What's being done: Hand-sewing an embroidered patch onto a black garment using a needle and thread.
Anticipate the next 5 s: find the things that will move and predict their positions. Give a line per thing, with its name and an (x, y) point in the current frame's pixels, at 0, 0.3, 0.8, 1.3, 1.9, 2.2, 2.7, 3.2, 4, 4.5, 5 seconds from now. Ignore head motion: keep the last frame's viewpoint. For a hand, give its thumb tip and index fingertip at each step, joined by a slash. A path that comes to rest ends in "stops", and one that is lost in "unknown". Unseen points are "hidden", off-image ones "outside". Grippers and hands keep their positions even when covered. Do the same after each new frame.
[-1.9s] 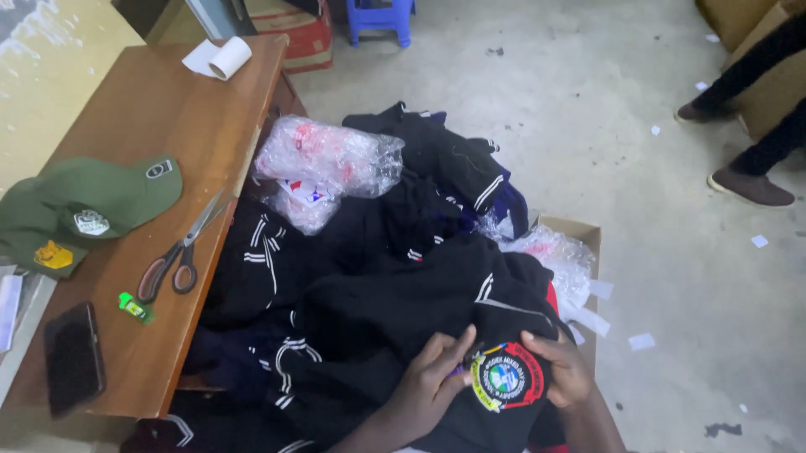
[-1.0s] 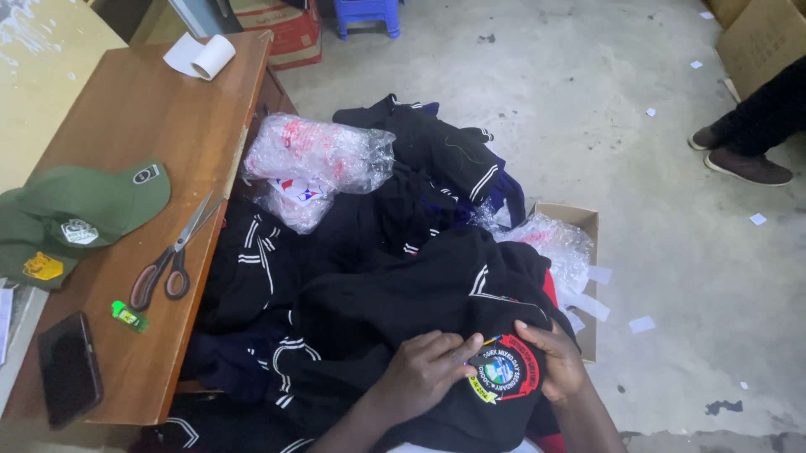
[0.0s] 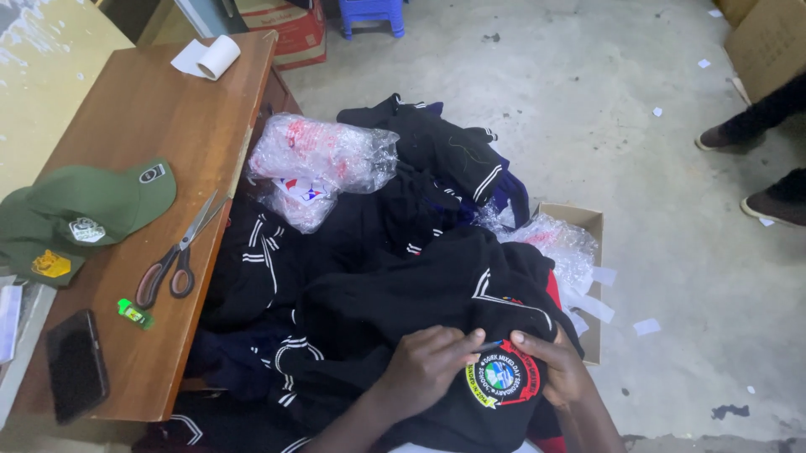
small purple-handled thread snips: (485, 346) (470, 346) (469, 346) (467, 345) (473, 345) (475, 343) (476, 341) (450, 356) (451, 361) (455, 362) (459, 356)
left hand: (476, 355)/(481, 331) (463, 356)/(469, 335) (459, 351)/(468, 332) (458, 352)/(467, 335) (464, 344)/(469, 332) (463, 343)/(468, 330) (466, 340)/(472, 330) (446, 365)/(445, 344) (450, 368)/(450, 348) (455, 368)/(454, 349) (457, 362)/(456, 343)
right hand: (512, 336)/(502, 313) (520, 329)/(504, 313) (523, 326)/(507, 314) (524, 324)/(506, 316) (506, 341)/(497, 313) (507, 341)/(498, 316) (511, 339)/(500, 313) (526, 322)/(512, 314) stops

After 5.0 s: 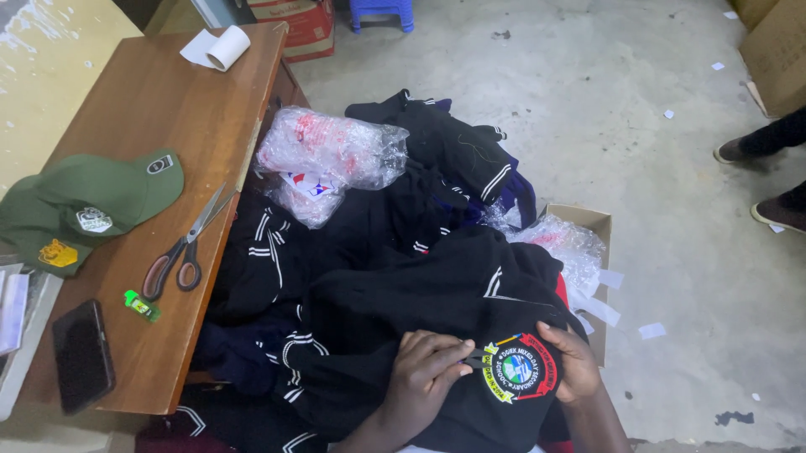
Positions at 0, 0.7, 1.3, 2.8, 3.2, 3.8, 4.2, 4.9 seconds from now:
small purple-handled thread snips: (474, 359) (480, 352) (482, 351) (484, 353) (495, 357) stops
left hand: (472, 365)/(471, 345) (477, 359)/(480, 341) (474, 354)/(480, 345) (478, 351)/(483, 342) (492, 362)/(494, 342) stops
right hand: (539, 324)/(527, 320) (537, 319)/(521, 330) (535, 322)/(518, 336) (532, 325)/(517, 338) (522, 337)/(512, 317) (521, 333)/(512, 319) (521, 332)/(513, 324) (525, 333)/(516, 312)

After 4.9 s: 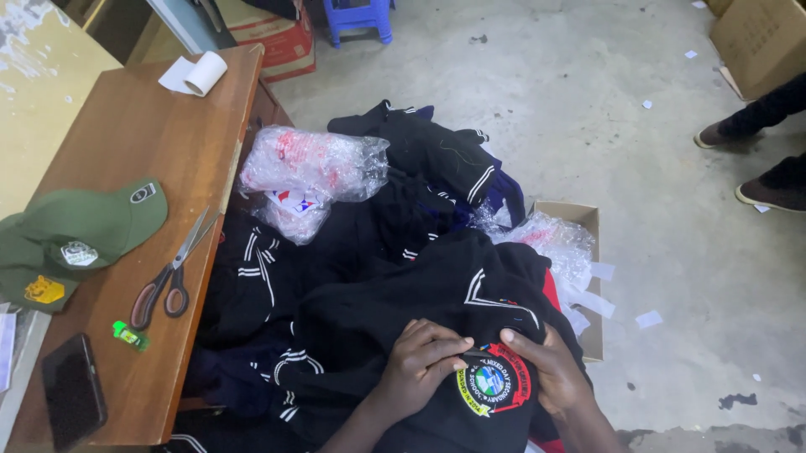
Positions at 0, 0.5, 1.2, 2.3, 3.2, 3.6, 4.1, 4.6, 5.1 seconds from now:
black sweater with round embroidered patch: (429, 312) (430, 316) (433, 327) stops
small purple-handled thread snips: (474, 357) (474, 358) (460, 400) (478, 387) (491, 364) (489, 358) (491, 359) (488, 371) (490, 366)
left hand: (466, 360)/(471, 342) (478, 353)/(480, 344) (483, 402)/(472, 369) (501, 382)/(494, 349) (497, 376)/(491, 351) (490, 374)/(483, 347) (491, 374)/(486, 350) (495, 383)/(490, 355) (486, 375)/(491, 356)
right hand: (503, 333)/(495, 313) (501, 329)/(496, 312) (524, 325)/(519, 307) (521, 322)/(521, 313) (521, 321)/(521, 307) (521, 320)/(520, 304) (522, 321)/(522, 306) (524, 320)/(523, 308) (526, 323)/(520, 323)

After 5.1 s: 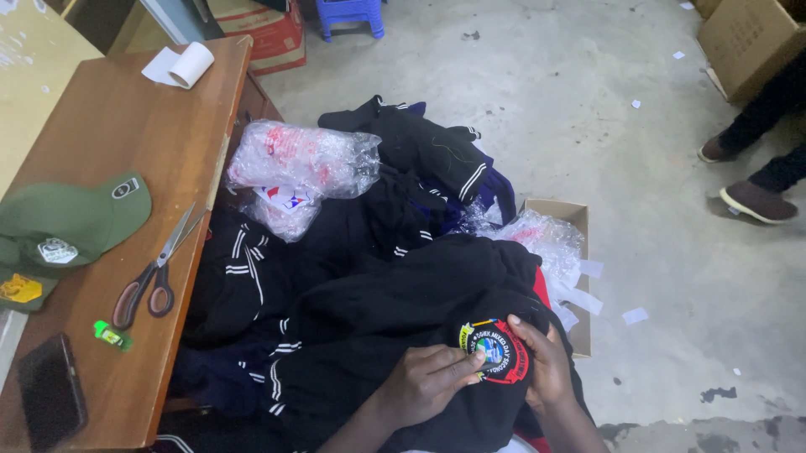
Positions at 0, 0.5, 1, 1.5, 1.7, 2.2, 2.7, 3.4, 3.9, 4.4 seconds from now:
right hand: (517, 324)/(511, 323) (511, 324)/(506, 319) (508, 322)/(507, 318) (507, 322)/(502, 314) (507, 322)/(503, 320) (510, 324)/(505, 319) (506, 322)/(501, 320) (505, 324)/(503, 320) (504, 324)/(501, 322) (508, 315)/(503, 305)

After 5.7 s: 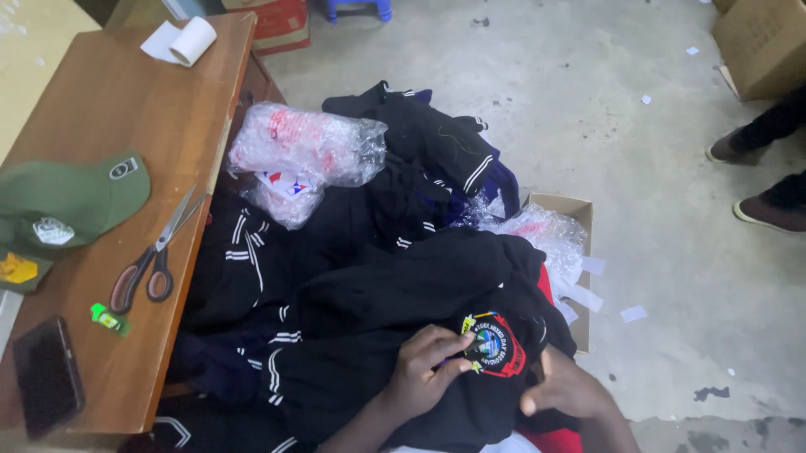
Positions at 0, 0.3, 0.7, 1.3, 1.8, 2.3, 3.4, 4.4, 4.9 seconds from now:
small purple-handled thread snips: (461, 356) (463, 352) (478, 366) (482, 360) (472, 367) (473, 369) (468, 373) (472, 363) (472, 363)
left hand: (471, 361)/(469, 338) (470, 361)/(468, 336) (475, 371)/(477, 350) (476, 371)/(477, 350) (478, 375)/(474, 352) (474, 377)/(472, 347) stops
right hand: (521, 404)/(486, 331) (507, 354)/(504, 311) (516, 333)/(497, 312) (508, 347)/(503, 307) (513, 344)/(503, 308) (518, 338)/(509, 306) stops

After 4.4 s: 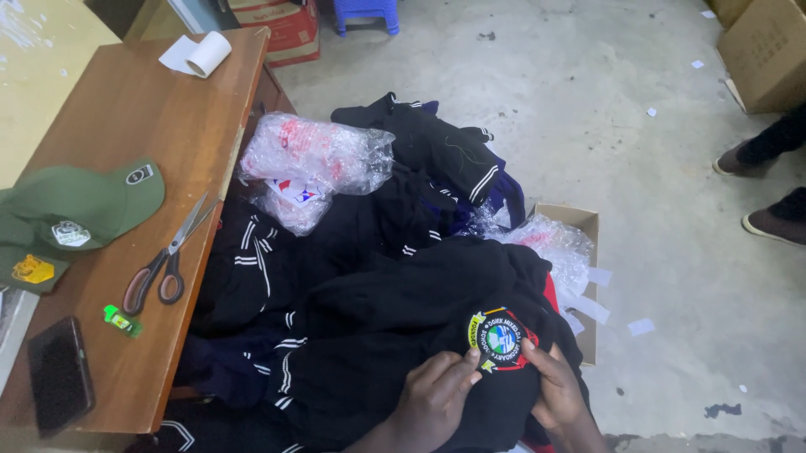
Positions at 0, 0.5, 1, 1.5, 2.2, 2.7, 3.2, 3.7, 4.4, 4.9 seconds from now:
right hand: (524, 339)/(509, 316) (526, 345)/(513, 316) (529, 342)/(517, 313) (527, 342)/(510, 315) (519, 352)/(517, 313) (518, 352)/(517, 314) (516, 353)/(516, 315) (516, 347)/(514, 312) (518, 348)/(514, 313) (520, 356)/(519, 315)

